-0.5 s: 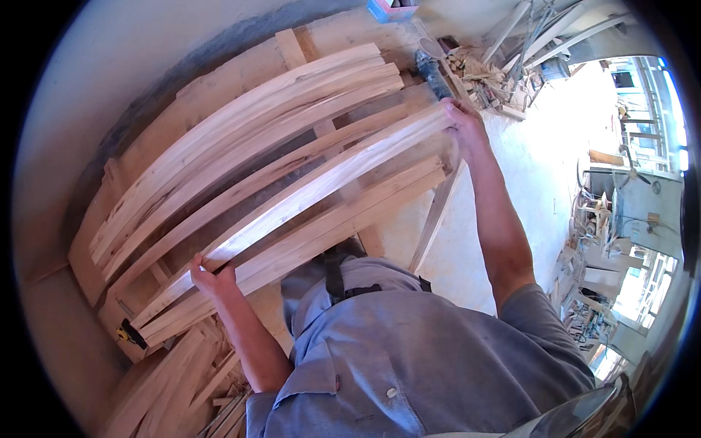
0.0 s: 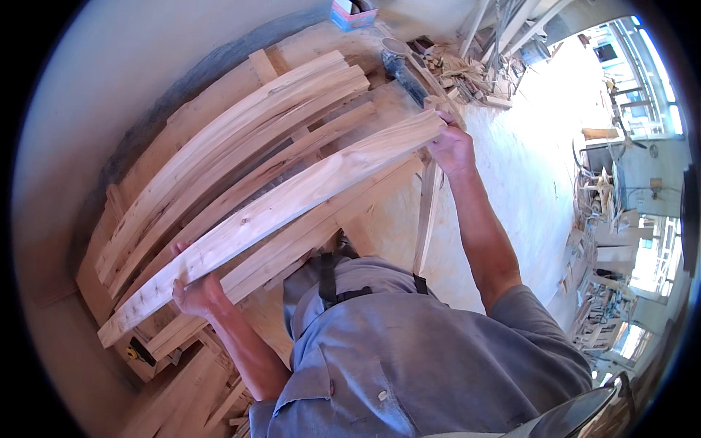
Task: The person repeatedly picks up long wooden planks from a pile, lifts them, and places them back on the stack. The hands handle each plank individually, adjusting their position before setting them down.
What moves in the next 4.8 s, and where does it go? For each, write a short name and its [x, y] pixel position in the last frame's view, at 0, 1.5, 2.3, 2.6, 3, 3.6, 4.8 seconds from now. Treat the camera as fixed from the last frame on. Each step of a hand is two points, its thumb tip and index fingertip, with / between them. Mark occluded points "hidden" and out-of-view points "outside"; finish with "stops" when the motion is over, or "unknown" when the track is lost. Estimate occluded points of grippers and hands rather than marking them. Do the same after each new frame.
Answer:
long pale wooden plank with knots: [290, 200] [192, 267] [186, 275] [197, 272] [210, 267] [207, 264] [263, 222]
left hand: [181, 284]/[177, 250] [172, 336]/[152, 304] [168, 312]/[165, 301] [171, 307]/[173, 297] [176, 301]/[181, 292] [176, 297]/[182, 292] [176, 292]/[180, 284]
right hand: [444, 127]/[440, 112] [455, 166]/[442, 155] [358, 173]/[350, 173] [367, 166]/[357, 159] [380, 159]/[373, 159] [378, 165]/[372, 163] [325, 173]/[328, 165]

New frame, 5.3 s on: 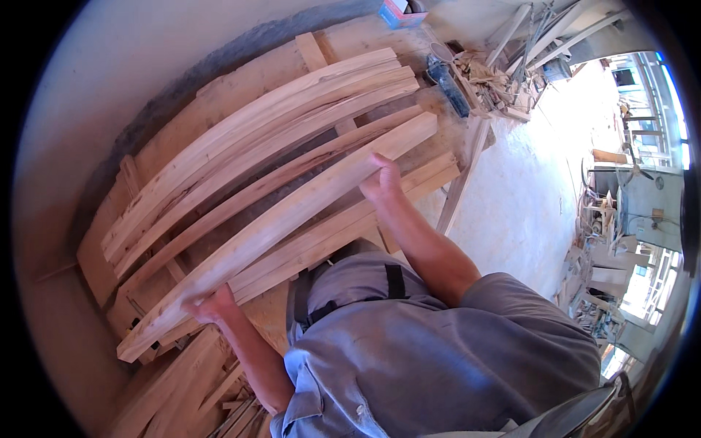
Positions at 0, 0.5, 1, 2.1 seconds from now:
long pale wooden plank with knots: [287, 216] [237, 234] [190, 249] [233, 233]
left hand: [180, 299]/[185, 280] [162, 289]/[167, 259] [139, 299]/[139, 265] [180, 275]/[185, 260]
right hand: [371, 153]/[366, 146] [382, 155]/[368, 145] [400, 110]/[383, 106] [401, 133]/[390, 134]

